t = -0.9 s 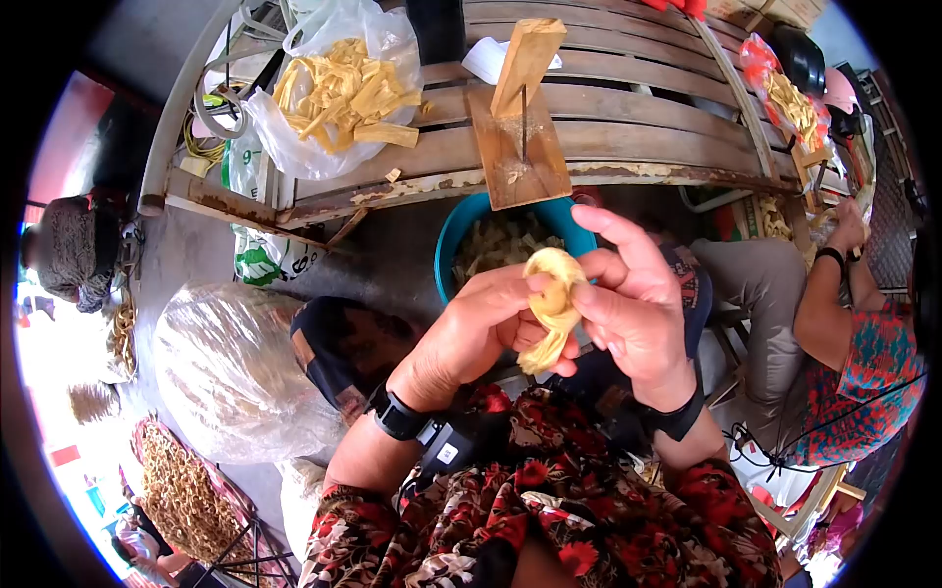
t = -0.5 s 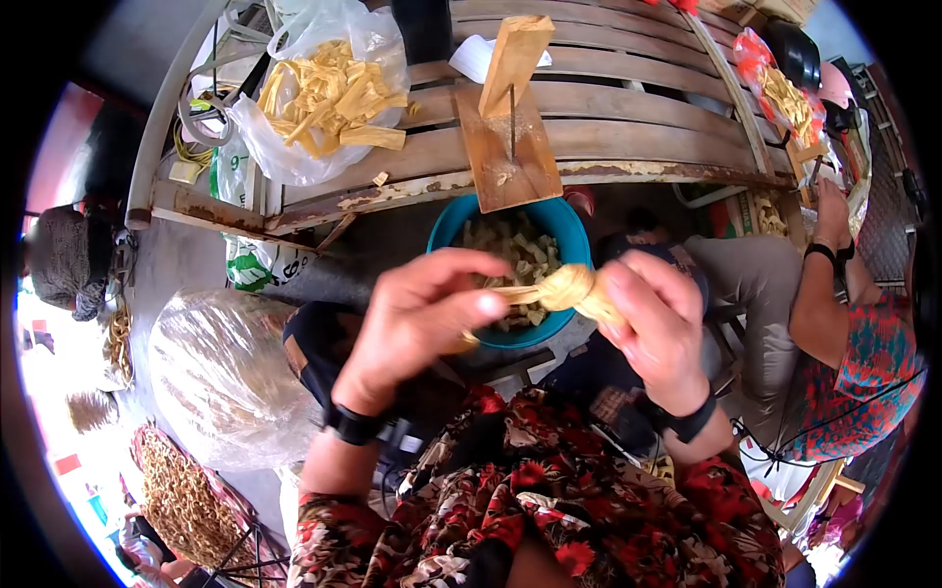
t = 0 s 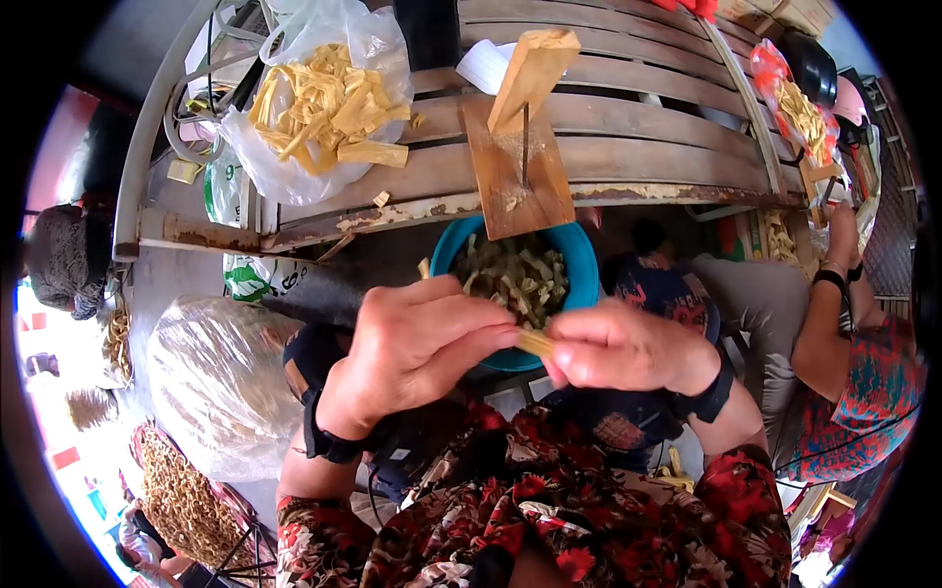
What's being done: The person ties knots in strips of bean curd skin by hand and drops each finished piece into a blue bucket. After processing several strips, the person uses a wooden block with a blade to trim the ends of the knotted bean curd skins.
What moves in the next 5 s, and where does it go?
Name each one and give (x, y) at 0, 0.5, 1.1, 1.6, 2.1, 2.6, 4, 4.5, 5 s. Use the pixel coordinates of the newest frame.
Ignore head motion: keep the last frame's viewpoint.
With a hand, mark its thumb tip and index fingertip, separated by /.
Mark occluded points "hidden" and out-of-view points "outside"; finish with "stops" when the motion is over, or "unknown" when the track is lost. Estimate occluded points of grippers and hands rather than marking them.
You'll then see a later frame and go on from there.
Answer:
yellow bean curd skin strip: (531, 341) (516, 164) (547, 374) (543, 350) (553, 371) (553, 366) (545, 396) (519, 409) (490, 468)
left hand: (506, 340)/(503, 319) (495, 162)/(475, 168) (546, 332)/(543, 316) (538, 346)/(544, 312) (546, 359)/(562, 335) (505, 362)/(508, 337) (490, 404)/(497, 382) (497, 425)/(510, 405) (485, 473)/(481, 447)
right hand: (554, 364)/(556, 375) (553, 156)/(571, 168) (595, 393)/(583, 385) (563, 327)/(562, 304) (590, 367)/(571, 298) (608, 369)/(603, 391) (560, 404)/(532, 394) (511, 427)/(515, 405) (494, 480)/(510, 468)

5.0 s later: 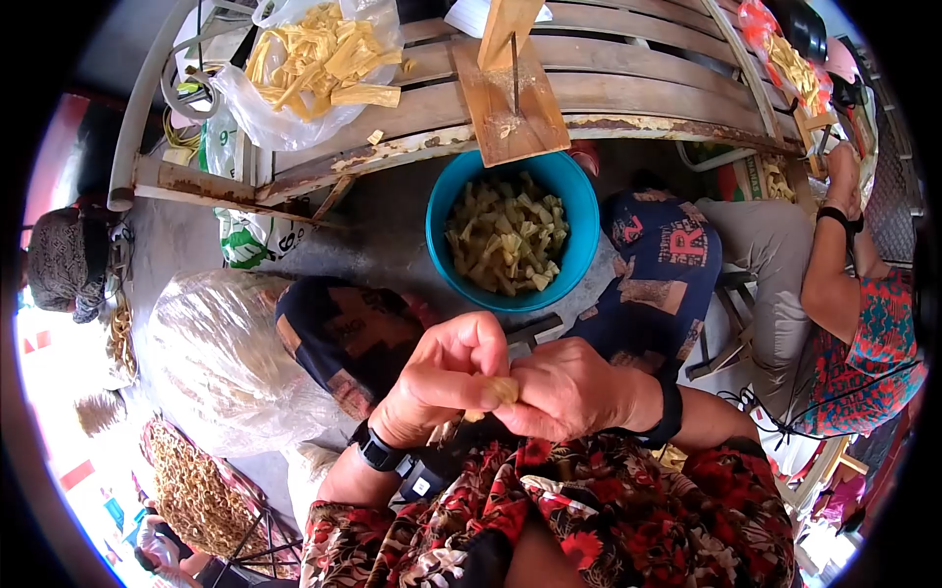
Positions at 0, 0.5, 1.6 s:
yellow bean curd skin strip: (497, 392) (502, 348) (525, 309)
left hand: (492, 396)/(486, 365) (459, 354)/(453, 359) (501, 325)/(515, 328)
right hand: (502, 409)/(519, 396) (550, 375)/(566, 372) (588, 314)/(604, 309)

